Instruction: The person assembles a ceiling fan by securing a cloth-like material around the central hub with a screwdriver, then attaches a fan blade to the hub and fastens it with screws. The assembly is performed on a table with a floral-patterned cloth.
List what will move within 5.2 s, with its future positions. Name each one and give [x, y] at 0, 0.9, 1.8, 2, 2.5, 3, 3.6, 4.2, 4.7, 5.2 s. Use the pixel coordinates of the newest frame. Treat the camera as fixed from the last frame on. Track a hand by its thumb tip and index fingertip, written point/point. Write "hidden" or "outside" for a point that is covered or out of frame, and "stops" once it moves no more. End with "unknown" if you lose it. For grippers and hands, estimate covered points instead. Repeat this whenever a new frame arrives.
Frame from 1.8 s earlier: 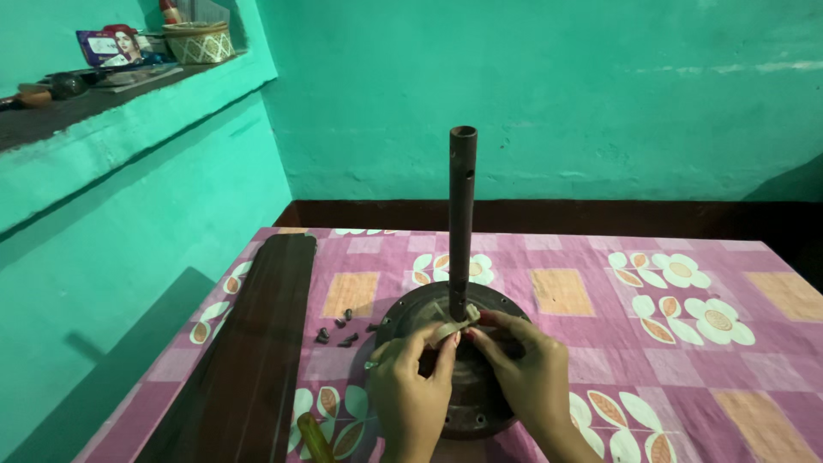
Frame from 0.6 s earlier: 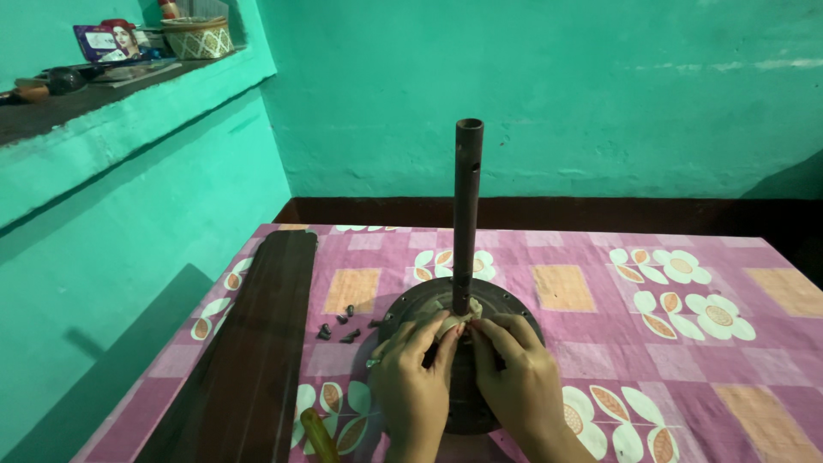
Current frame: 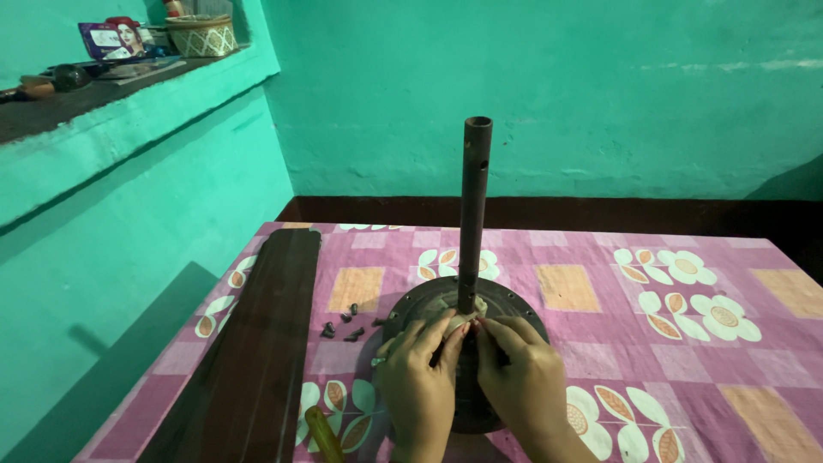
yellow-handled screwdriver: [327, 441] [327, 441] outside outside [595, 452] [625, 386] [545, 402] [530, 423] [531, 427] [537, 422]
beige cloth-like hub collar: [464, 315] [466, 316] [469, 324] [470, 324] [471, 322] [472, 324] stops
left hand: [462, 327]/[450, 311] [460, 330]/[450, 313] [464, 336]/[453, 317] [464, 335]/[451, 319] [467, 336]/[453, 317] [466, 338]/[456, 319] stops
right hand: [481, 329]/[483, 319] [471, 362]/[480, 345] outside outside/[521, 462] outside/[596, 385] [621, 420]/[621, 381] [540, 428]/[546, 383] [539, 455]/[537, 418] [542, 460]/[539, 423] [550, 450]/[548, 419]

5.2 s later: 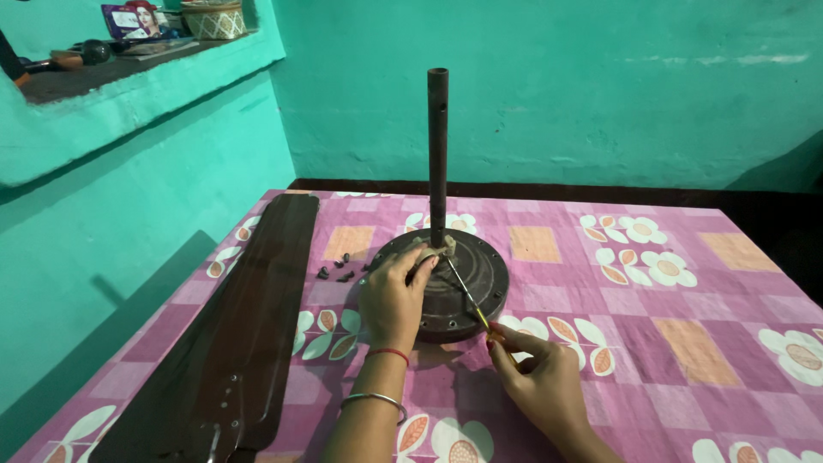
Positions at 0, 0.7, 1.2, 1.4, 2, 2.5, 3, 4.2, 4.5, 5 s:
yellow-handled screwdriver: [482, 318] [483, 318] [488, 320] [495, 314] [486, 318] [491, 316] [498, 314] [500, 308] stops
right hand: [495, 345]/[496, 326] [495, 344]/[495, 325] [493, 344]/[502, 328] [501, 340]/[509, 314] [501, 351]/[506, 330] [501, 352]/[506, 309] [507, 340]/[515, 317] [516, 336]/[516, 307] [506, 338]/[508, 314] [510, 336]/[509, 307]

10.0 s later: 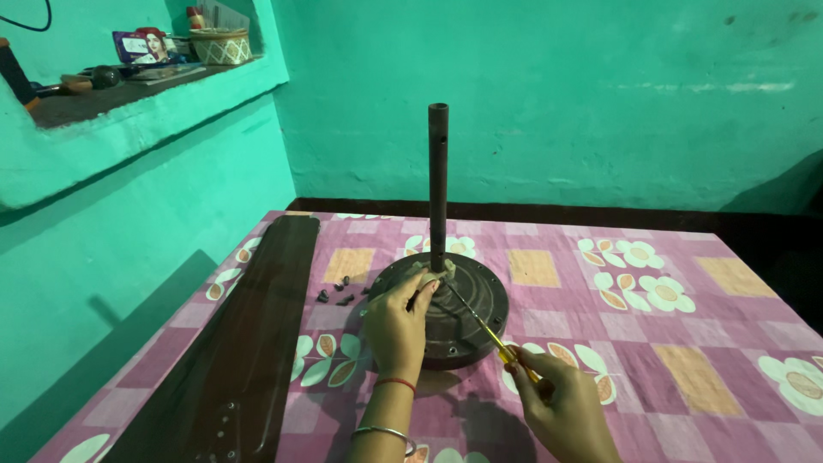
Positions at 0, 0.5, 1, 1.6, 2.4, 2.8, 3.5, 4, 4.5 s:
right hand: [516, 369]/[513, 354] [526, 370]/[518, 336] [531, 364]/[515, 331] [518, 364]/[525, 344] [519, 364]/[525, 357] [520, 363]/[531, 349] [512, 364]/[526, 355] [519, 361]/[526, 351] [513, 365]/[526, 363]

